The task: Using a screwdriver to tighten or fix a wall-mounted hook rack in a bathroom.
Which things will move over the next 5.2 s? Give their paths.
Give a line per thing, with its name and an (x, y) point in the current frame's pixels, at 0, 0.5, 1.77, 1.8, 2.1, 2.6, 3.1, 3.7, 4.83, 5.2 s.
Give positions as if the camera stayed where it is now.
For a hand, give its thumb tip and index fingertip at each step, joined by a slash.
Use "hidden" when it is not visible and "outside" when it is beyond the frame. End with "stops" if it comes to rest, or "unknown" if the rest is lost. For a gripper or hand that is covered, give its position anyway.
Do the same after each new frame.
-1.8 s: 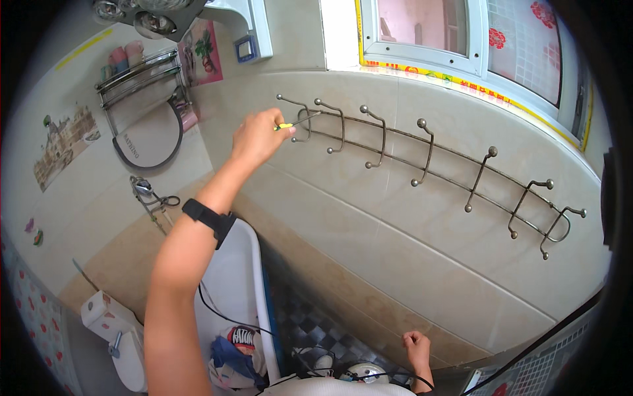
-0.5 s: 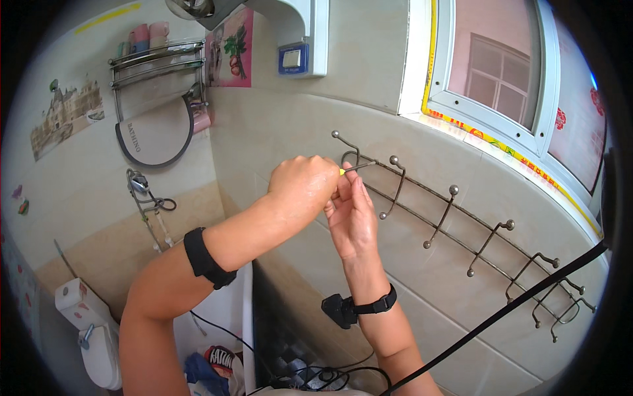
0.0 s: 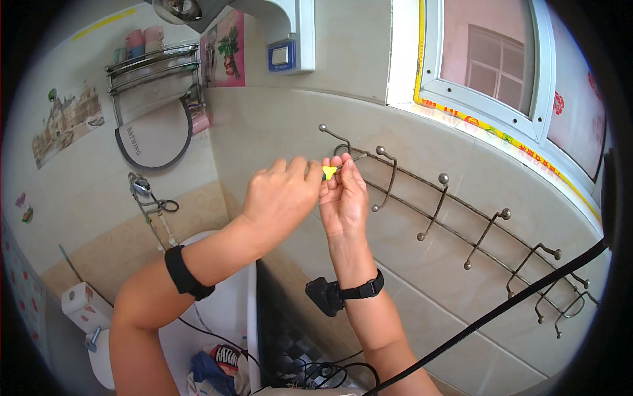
yellow and green screwdriver: (331, 171) (326, 165) (331, 170) (332, 171) (329, 170) (330, 171) (327, 168) (333, 173) (332, 233) (359, 262)
left hand: (309, 179)/(303, 177) (319, 175)/(298, 167) (331, 182)/(307, 200) (330, 182)/(306, 201) (314, 180)/(301, 173) (316, 181)/(301, 180) (326, 180)/(292, 190) (320, 193)/(302, 180) (320, 235)/(336, 263) (342, 272)/(349, 274)
right hand: (352, 161)/(343, 156) (350, 157)/(339, 154) (351, 157)/(338, 159) (352, 157)/(339, 159) (351, 155)/(339, 157) (357, 159)/(346, 155) (352, 156)/(339, 158) (355, 161)/(346, 158) (342, 222)/(328, 221) (343, 262)/(344, 259)

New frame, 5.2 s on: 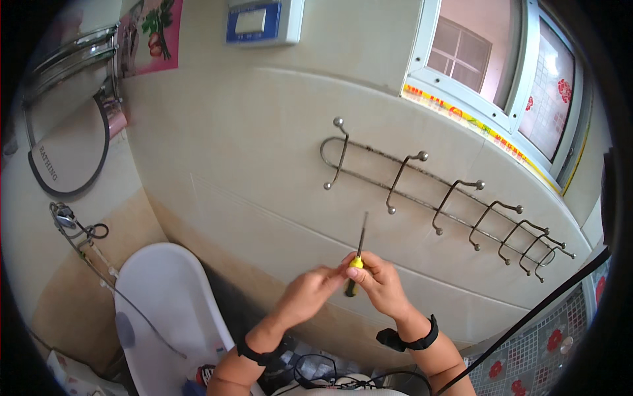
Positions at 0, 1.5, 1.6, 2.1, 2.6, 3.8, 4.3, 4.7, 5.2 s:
yellow and green screwdriver: (357, 261) (412, 325) (418, 325) (412, 297) (389, 255) (385, 224) (384, 221) (390, 217) (392, 222)
left hand: (340, 276)/(340, 273) (244, 348)/(257, 335) (277, 339)/(294, 328) (387, 275)/(405, 270) (383, 229)/(408, 261) (385, 200)/(397, 217) (382, 200)/(396, 218) (380, 199)/(408, 210) (389, 209)/(405, 215)
right hand: (349, 269)/(343, 263) (414, 341)/(410, 328) (420, 342)/(417, 326) (406, 319)/(420, 299) (388, 271)/(405, 265) (373, 243)/(396, 238) (379, 220)/(373, 237) (378, 223)/(385, 246) (375, 222)/(390, 249)

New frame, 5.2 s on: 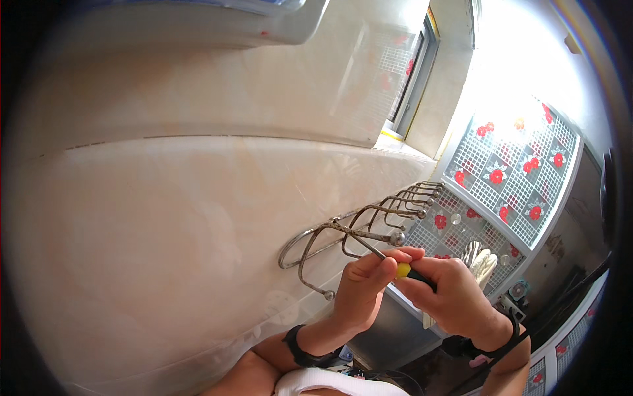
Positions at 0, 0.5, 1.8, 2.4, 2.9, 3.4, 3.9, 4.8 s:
left hand: (390, 262)/(406, 257) (381, 252)/(395, 256) (388, 255)/(401, 267) (388, 258)/(398, 268) (381, 257)/(398, 257) (379, 250)/(399, 253) (378, 252)/(388, 262) (375, 251)/(393, 258)
right hand: (398, 281)/(407, 285) (414, 267)/(395, 286) (405, 278)/(402, 291) (401, 288)/(408, 284) (404, 280)/(407, 260) (414, 267)/(396, 286) (401, 285)/(409, 275) (407, 276)/(400, 281)

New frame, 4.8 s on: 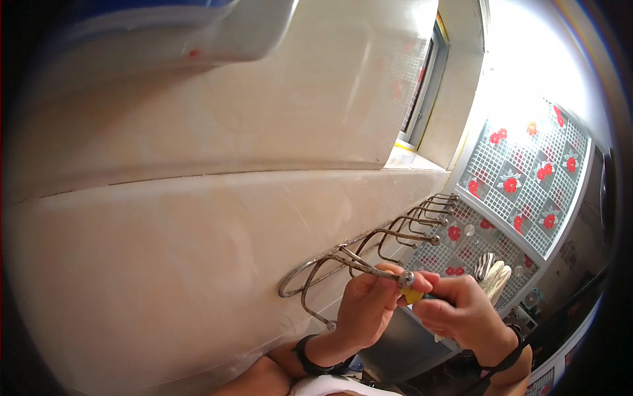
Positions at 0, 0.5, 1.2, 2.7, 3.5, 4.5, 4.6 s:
left hand: (386, 276)/(404, 283) (389, 271)/(401, 279) (376, 271)/(397, 281) (374, 273)/(397, 286) (362, 269)/(389, 270) (370, 272)/(391, 279) (367, 273)/(391, 282)
right hand: (418, 303)/(411, 306) (421, 300)/(422, 297) (425, 292)/(406, 304) (412, 315)/(420, 295) (419, 311)/(407, 316) (414, 320)/(411, 327) (412, 321)/(411, 327)

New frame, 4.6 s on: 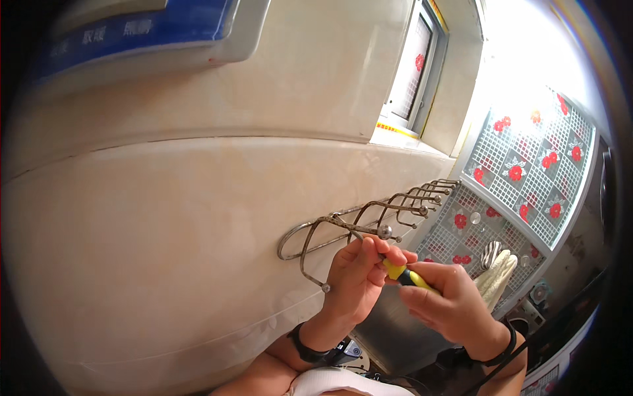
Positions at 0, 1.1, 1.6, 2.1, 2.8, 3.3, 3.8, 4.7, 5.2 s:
yellow and green screwdriver: (393, 267) (419, 317) (412, 299) (515, 315) (498, 354) (522, 357) (534, 353) (525, 300) (500, 266)
left hand: (361, 243)/(383, 252) (416, 302)/(423, 308) (408, 285)/(414, 293) (437, 267)/(438, 270) (466, 304)/(460, 303) (513, 335)/(512, 334) (537, 320)/(535, 322) (517, 263)/(517, 263) (509, 243)/(506, 244)
right hand: (404, 290)/(405, 299) (428, 324)/(415, 333) (426, 302)/(406, 315) (515, 323)/(506, 318) (497, 359)/(493, 355) (524, 360)/(518, 359) (537, 355)/(531, 355) (525, 301)/(525, 301) (502, 267)/(501, 268)

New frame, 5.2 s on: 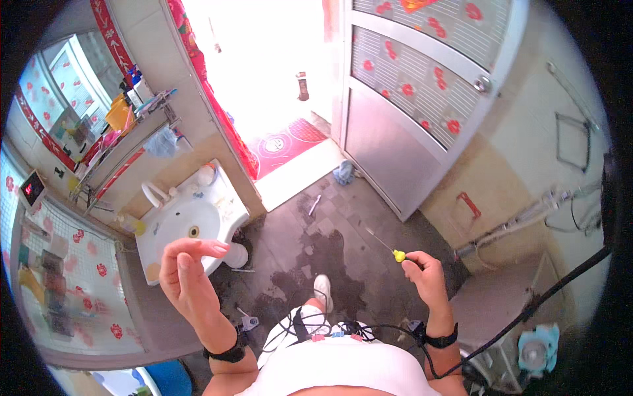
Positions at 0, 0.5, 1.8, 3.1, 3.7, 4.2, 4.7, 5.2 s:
yellow and green screwdriver: (399, 255) (354, 119) (254, 48) (142, 91) (103, 135) (89, 169) (95, 175) hidden
left hand: (175, 255)/(193, 240) (233, 92)/(238, 94) (206, 44)/(206, 45) (126, 91)/(125, 92) (109, 111)/(109, 113) (118, 108)/(119, 109) (122, 102)/(122, 103) (120, 101)/(120, 102)
right hand: (404, 264)/(404, 262) (359, 118)/(360, 123) (256, 47)/(256, 49) (143, 87)/(144, 91) (105, 130)/(105, 135) (90, 166)/(90, 171) (97, 173)/(97, 175) (99, 179)/(98, 183)

